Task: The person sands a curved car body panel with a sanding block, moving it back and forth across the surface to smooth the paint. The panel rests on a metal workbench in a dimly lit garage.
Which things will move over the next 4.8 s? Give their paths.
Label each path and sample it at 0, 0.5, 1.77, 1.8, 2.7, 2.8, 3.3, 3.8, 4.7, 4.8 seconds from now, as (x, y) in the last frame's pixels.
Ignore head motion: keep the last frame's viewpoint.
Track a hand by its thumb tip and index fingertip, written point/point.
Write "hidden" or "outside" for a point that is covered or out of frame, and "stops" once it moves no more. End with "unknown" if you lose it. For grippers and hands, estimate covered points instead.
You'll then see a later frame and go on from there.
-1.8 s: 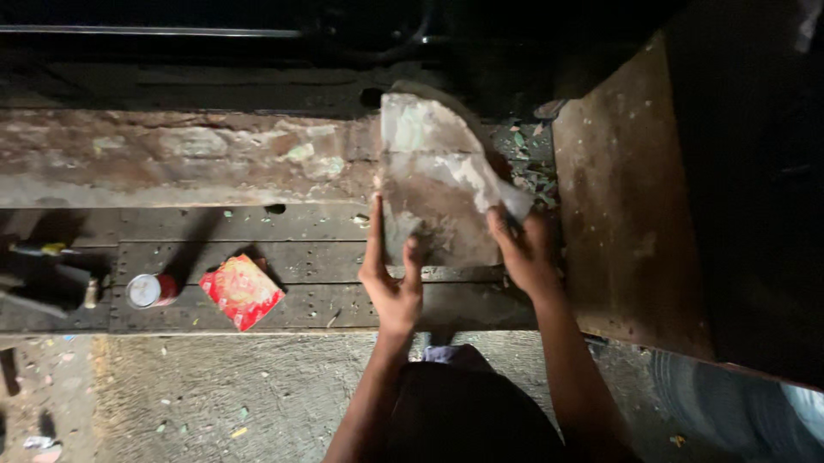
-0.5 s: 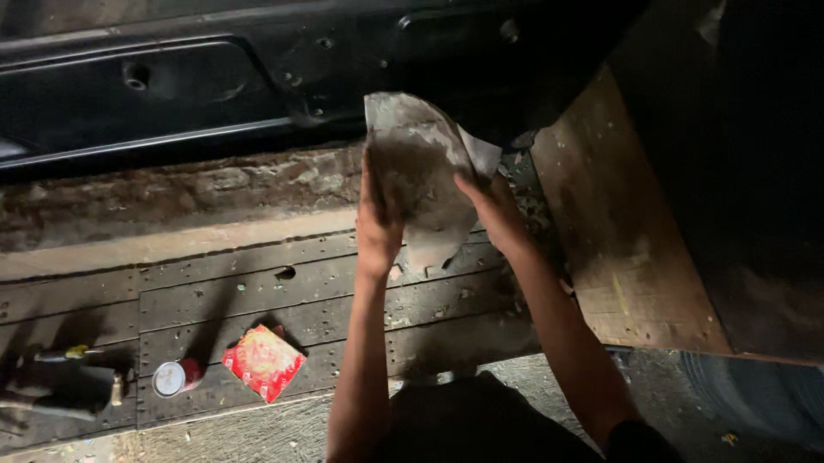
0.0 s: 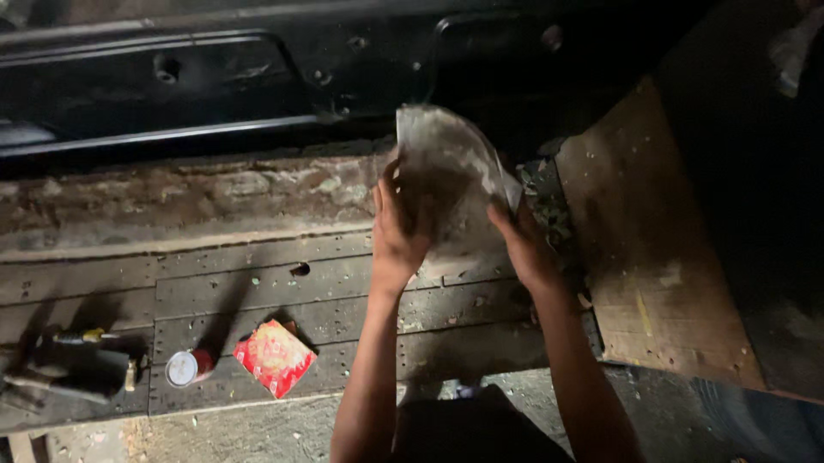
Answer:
long rusty car body panel with curved end: (328, 195) (333, 212) (339, 277) (339, 277) (325, 268) (324, 265) (332, 265) (333, 267) (356, 270) (359, 269)
gray sandpaper sheet: (510, 190) (508, 245) (490, 295) (486, 288) (492, 328) (483, 306) (459, 314) (523, 315) (511, 236) (526, 268)
left hand: (426, 199)/(398, 159) (426, 219)/(393, 182) (432, 294)/(402, 258) (432, 295)/(401, 258) (432, 288)/(395, 253) (433, 290)/(395, 252) (429, 291)/(398, 262) (430, 294)/(403, 256) (441, 298)/(416, 258) (440, 294)/(420, 258)
right hand: (495, 210)/(503, 182) (488, 260)/(507, 210) (495, 325)/(497, 273) (495, 322)/(497, 269) (484, 332)/(481, 280) (479, 318)/(481, 265) (478, 336)/(471, 295) (505, 322)/(506, 275) (510, 275)/(521, 222) (518, 294)/(524, 238)

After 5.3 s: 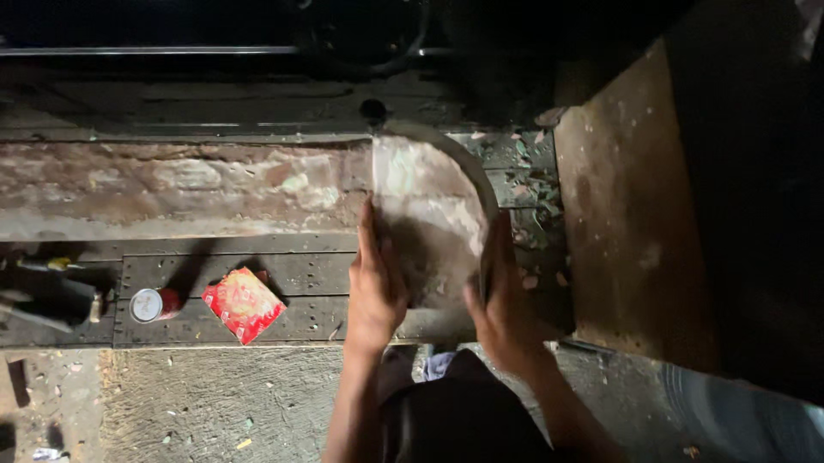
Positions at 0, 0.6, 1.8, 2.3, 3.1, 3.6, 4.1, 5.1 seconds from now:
long rusty car body panel with curved end: (303, 189) (298, 172) (297, 187) (299, 182) (286, 188) (286, 192) (288, 191) (282, 200)
gray sandpaper sheet: (488, 260) (475, 164) (493, 258) (471, 206) (476, 196) (418, 148) (447, 142) (448, 179)
left hand: (386, 242)/(361, 200) (395, 229)/(366, 184) (376, 233)/(348, 206) (395, 215)/(355, 210) (405, 232)/(373, 225) (406, 228)/(395, 244) (411, 220)/(396, 235) (404, 225)/(388, 240)
right hand: (463, 261)/(498, 199) (461, 197)/(470, 135) (488, 248)/(479, 218) (469, 219)/(458, 164) (464, 194)/(445, 142) (425, 169)/(386, 135) (452, 156)/(411, 128) (465, 184)/(444, 144)

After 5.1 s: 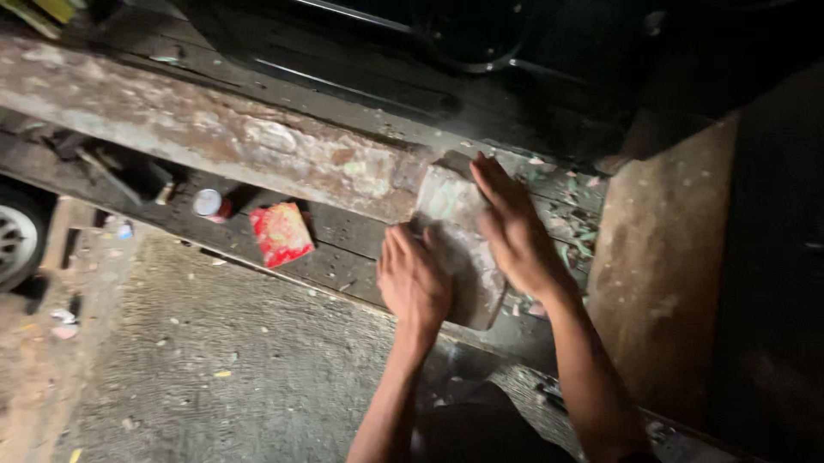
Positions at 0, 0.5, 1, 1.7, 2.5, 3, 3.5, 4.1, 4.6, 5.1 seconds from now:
gray sandpaper sheet: (484, 199) (464, 172) (462, 181) (463, 176) (465, 165) (492, 186) (525, 224) (511, 189) (517, 181) (497, 211)
left hand: (429, 229)/(410, 238) (439, 247)/(406, 217) (431, 238)/(406, 213) (428, 236)/(404, 216) (429, 241)/(404, 222) (429, 241)/(406, 220) (431, 245)/(407, 224) (424, 237)/(402, 221) (427, 243)/(404, 225) (424, 244)/(402, 224)
right hand: (499, 208)/(492, 167) (466, 191)/(464, 152) (470, 201)/(460, 158) (468, 184)/(446, 158) (480, 175)/(445, 155) (499, 199)/(473, 169) (511, 202)/(488, 169) (509, 222)/(494, 161) (535, 167)/(507, 153) (473, 253)/(475, 179)

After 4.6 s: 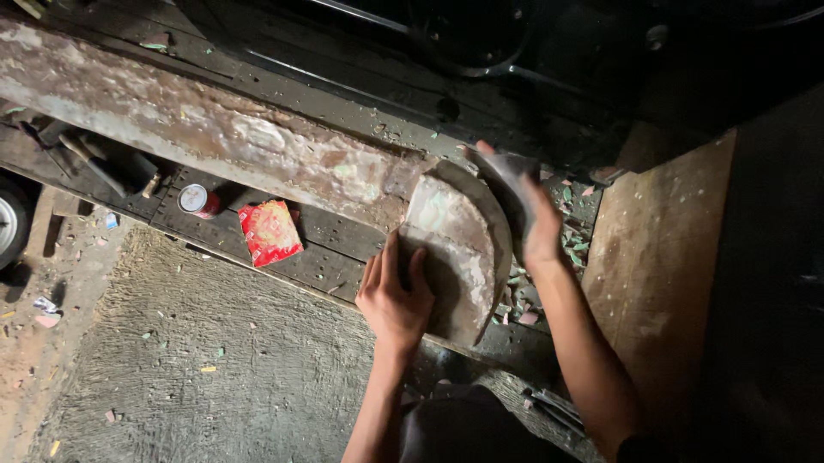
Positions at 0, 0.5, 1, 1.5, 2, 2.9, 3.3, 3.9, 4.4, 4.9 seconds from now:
gray sandpaper sheet: (511, 189) (489, 220) (491, 231) (477, 211) (453, 170) (444, 145) (450, 158) (506, 238) (474, 215) (436, 166)
right hand: (529, 176)/(503, 160) (463, 262)/(468, 187) (477, 229)/(479, 165) (463, 211)/(457, 159) (457, 220)/(450, 171) (448, 192)/(448, 162) (451, 204)/(442, 145) (484, 234)/(482, 180) (453, 231)/(444, 183) (461, 224)/(461, 172)

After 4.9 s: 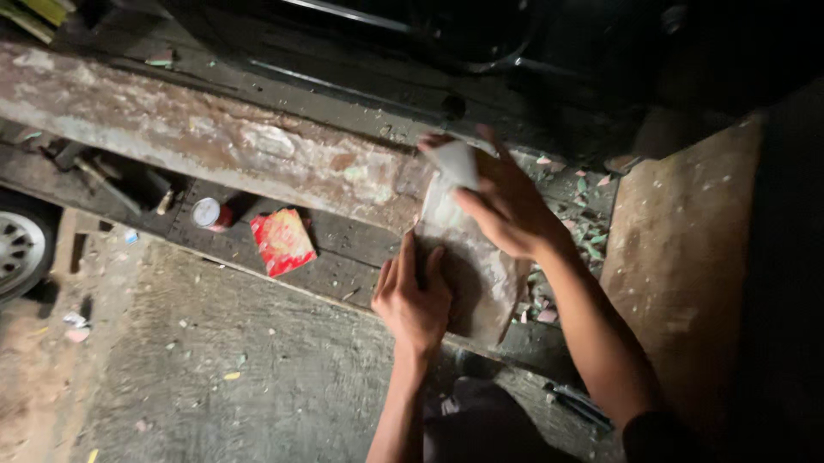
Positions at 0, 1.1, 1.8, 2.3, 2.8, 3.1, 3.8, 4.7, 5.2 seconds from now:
long rusty car body panel with curved end: (332, 174) (335, 174) (333, 179) (331, 181) (329, 187) (328, 191) (332, 186) stops
gray sandpaper sheet: (455, 163) (531, 258) (522, 216) (521, 297) (525, 292) (526, 312) (520, 231) (538, 245) (558, 243)
left hand: (435, 247)/(409, 232) (433, 248)/(407, 233) (423, 247)/(399, 229) (412, 248)/(402, 226) (404, 255)/(397, 228) (411, 261)/(396, 230) (409, 254)/(397, 227) (411, 259)/(399, 235) (412, 260)/(396, 232)
right hand: (484, 222)/(480, 168) (508, 255)/(514, 196) (508, 256)/(505, 240) (501, 294)/(505, 271) (515, 283)/(496, 266) (501, 307)/(493, 287) (502, 263)/(502, 249) (528, 248)/(517, 244) (578, 249)/(576, 231)

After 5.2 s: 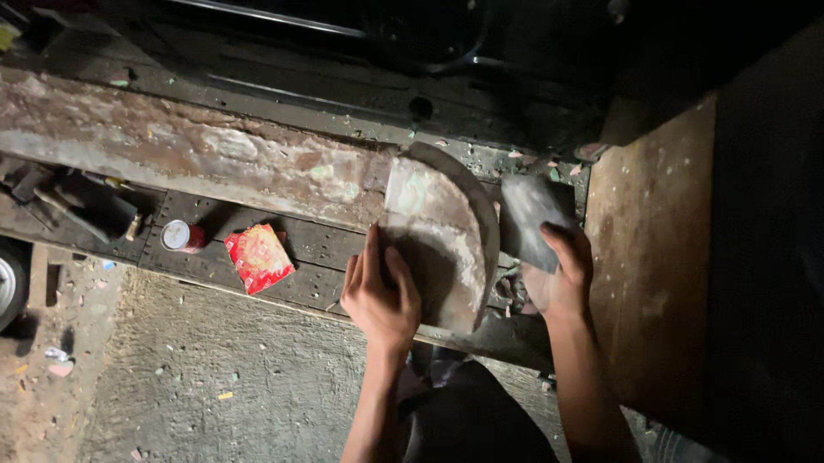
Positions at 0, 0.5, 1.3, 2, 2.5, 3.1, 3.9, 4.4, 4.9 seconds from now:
gray sandpaper sheet: (534, 221) (517, 211) (484, 238) (484, 243) (478, 223) (495, 246) (512, 276) (492, 219) (498, 233)
right hand: (553, 226)/(551, 208) (526, 229)/(524, 204) (495, 225)/(509, 182) (465, 242)/(482, 184) (485, 233)/(478, 184) (487, 235)/(484, 187) (494, 237)/(486, 198) (484, 212)/(472, 177) (493, 234)/(488, 191)

